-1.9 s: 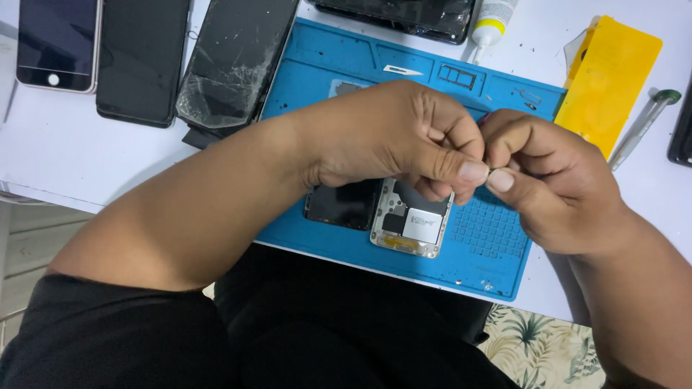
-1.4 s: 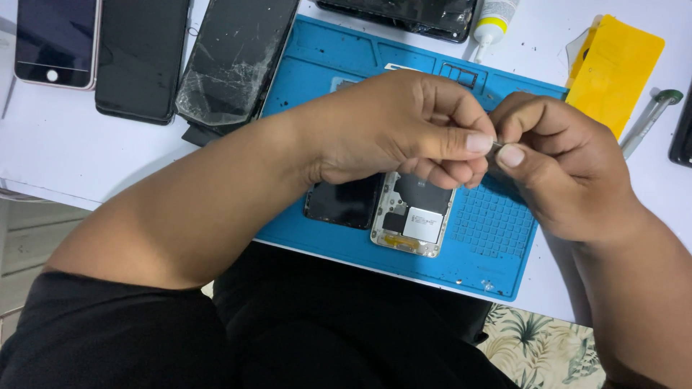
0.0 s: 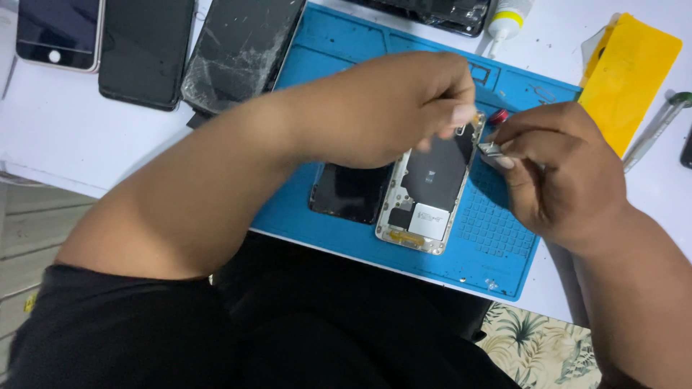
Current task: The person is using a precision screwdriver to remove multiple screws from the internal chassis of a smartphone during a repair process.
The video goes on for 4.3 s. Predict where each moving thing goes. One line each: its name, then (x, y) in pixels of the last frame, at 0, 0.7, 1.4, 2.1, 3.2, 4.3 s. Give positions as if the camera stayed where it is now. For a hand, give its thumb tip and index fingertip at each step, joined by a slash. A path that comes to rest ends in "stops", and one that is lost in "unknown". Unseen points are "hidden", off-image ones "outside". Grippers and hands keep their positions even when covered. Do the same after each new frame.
small square metal component: (490, 150) (480, 153) (490, 143) (494, 142) (490, 133) (491, 134)
left hand: (461, 111)/(448, 128) (451, 123)/(400, 127) (490, 137)/(462, 164) (483, 134)/(457, 162) (483, 123)/(460, 142) (487, 122)/(453, 142)
right hand: (506, 156)/(514, 146) (501, 161)/(497, 151) (496, 150)/(511, 115) (495, 153)/(502, 128) (493, 140)/(495, 120) (492, 139)/(496, 117)

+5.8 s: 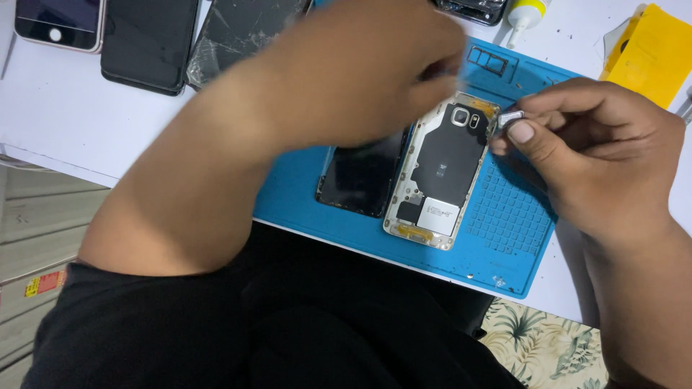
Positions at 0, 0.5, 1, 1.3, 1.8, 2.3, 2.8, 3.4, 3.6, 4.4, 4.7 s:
red-capped precision screwdriver: (518, 113) (518, 113) (518, 113) (521, 118) (586, 91) (583, 87) (584, 103) (533, 161) (531, 162) (505, 185) (507, 187)
small square metal component: (510, 117) (521, 116) hidden hidden hidden hidden hidden (438, 36) stops
left hand: (451, 75)/(419, 93) (518, 131)/(520, 121) (480, 22)/(444, 49) (453, 6)/(422, 36) (357, 27)/(356, 47) (383, 21)/(397, 38) (397, 39)/(407, 57) (473, 154)/(461, 135) (447, 164)/(441, 145) (447, 63)/(441, 69) (430, 20)/(406, 40)
right hand: (509, 126)/(524, 111) (522, 126)/(556, 108) (523, 139)/(537, 133) (522, 130)/(538, 124) (579, 98)/(609, 93) (569, 101)/(582, 88) (572, 105)/(562, 103) (530, 180)/(568, 136) (530, 179)/(567, 142) (529, 226)/(497, 206) (507, 220)/(504, 204)

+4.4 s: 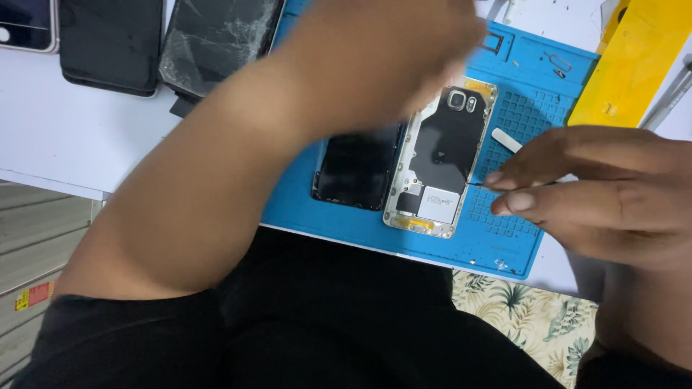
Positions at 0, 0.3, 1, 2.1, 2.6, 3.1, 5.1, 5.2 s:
left hand: (441, 48)/(435, 55) (420, 1)/(396, 23) (386, 2)/(393, 47) (400, 6)/(399, 46) (384, 10)/(414, 20) unknown
right hand: (535, 217)/(503, 201) (512, 212)/(511, 198) (522, 204)/(514, 172) (515, 201)/(514, 162) (519, 200)/(509, 171) (517, 199)/(511, 164) (527, 200)/(520, 176) (529, 189)/(529, 140)

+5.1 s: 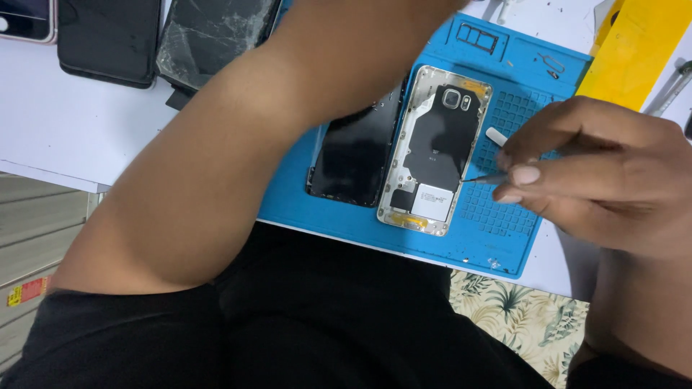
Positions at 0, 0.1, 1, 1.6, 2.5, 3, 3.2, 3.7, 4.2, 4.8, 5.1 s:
red-capped precision screwdriver: (500, 177) (514, 173) (504, 184) (530, 172) (591, 131) (592, 132) (561, 150) (473, 179) (462, 174) (438, 188) (443, 194)
small square metal component: hidden hidden hidden hidden (462, 184) (469, 169) hidden hidden hidden (417, 124) (418, 126)
right hand: (518, 197)/(511, 172) (520, 186)/(518, 135) (514, 211)/(498, 198) (540, 180)/(533, 130) (612, 124)/(599, 119) (623, 125)/(617, 117) (529, 167)/(531, 140) (468, 187)/(499, 144) (470, 188)/(491, 137) (443, 210)/(444, 187) (444, 217)/(451, 196)

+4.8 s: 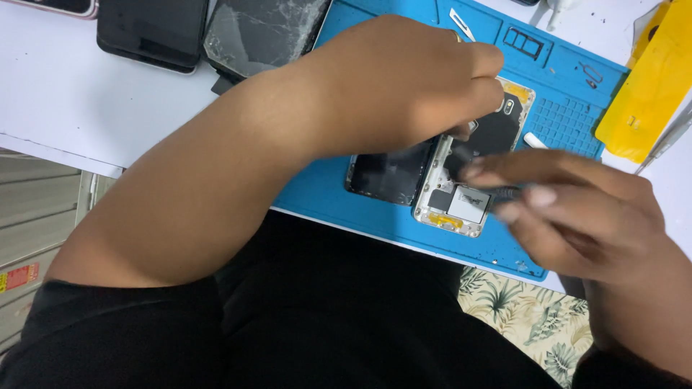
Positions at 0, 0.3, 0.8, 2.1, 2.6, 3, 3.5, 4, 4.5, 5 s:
red-capped precision screwdriver: (508, 192) (510, 198) (516, 194) (596, 176) (597, 168) (603, 164) (593, 171) (519, 183) (496, 183) (496, 198)
small square metal component: (470, 126) (470, 128) (467, 130) (464, 168) (460, 178) (465, 167) (471, 152) (464, 150) (457, 148) hidden
left hand: (466, 116)/(442, 115) (456, 117)/(440, 114) (453, 120)/(433, 120) (456, 164)/(448, 153) (442, 150)/(423, 161) (430, 143)/(427, 160) (461, 141)/(439, 135) (431, 122)/(418, 134) (454, 122)/(427, 138) (434, 113)/(424, 130)
right hand: (504, 214)/(528, 192) (500, 221)/(534, 202) (519, 198)/(537, 190) (609, 173)/(606, 174) (631, 167)/(628, 156) (637, 158)/(635, 141) (585, 172)/(589, 155) (514, 184)/(563, 161) (477, 185)/(515, 177) (496, 208)/(515, 190)

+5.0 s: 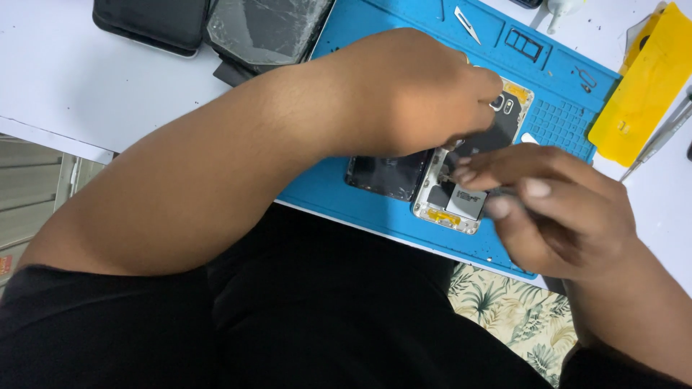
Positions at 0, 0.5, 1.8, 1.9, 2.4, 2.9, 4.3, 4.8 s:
red-capped precision screwdriver: (503, 191) (504, 189) (512, 189) (534, 180) (598, 164) (597, 154) (502, 160) (482, 171)
small square metal component: hidden hidden hidden hidden (444, 170) (461, 124) hidden hidden
left hand: (436, 110)/(427, 127) (426, 117)/(424, 131) (442, 126)/(426, 136) (434, 126)/(431, 143) (421, 151)/(413, 161) (456, 115)/(442, 118) (428, 78)/(443, 79) (423, 81)/(433, 79)
right hand: (500, 202)/(525, 182) (482, 200)/(519, 200) (505, 192)/(546, 182) (527, 183)/(606, 156) (604, 171)/(598, 160) (593, 150)/(589, 143) (477, 173)/(539, 146) (467, 178)/(494, 177)

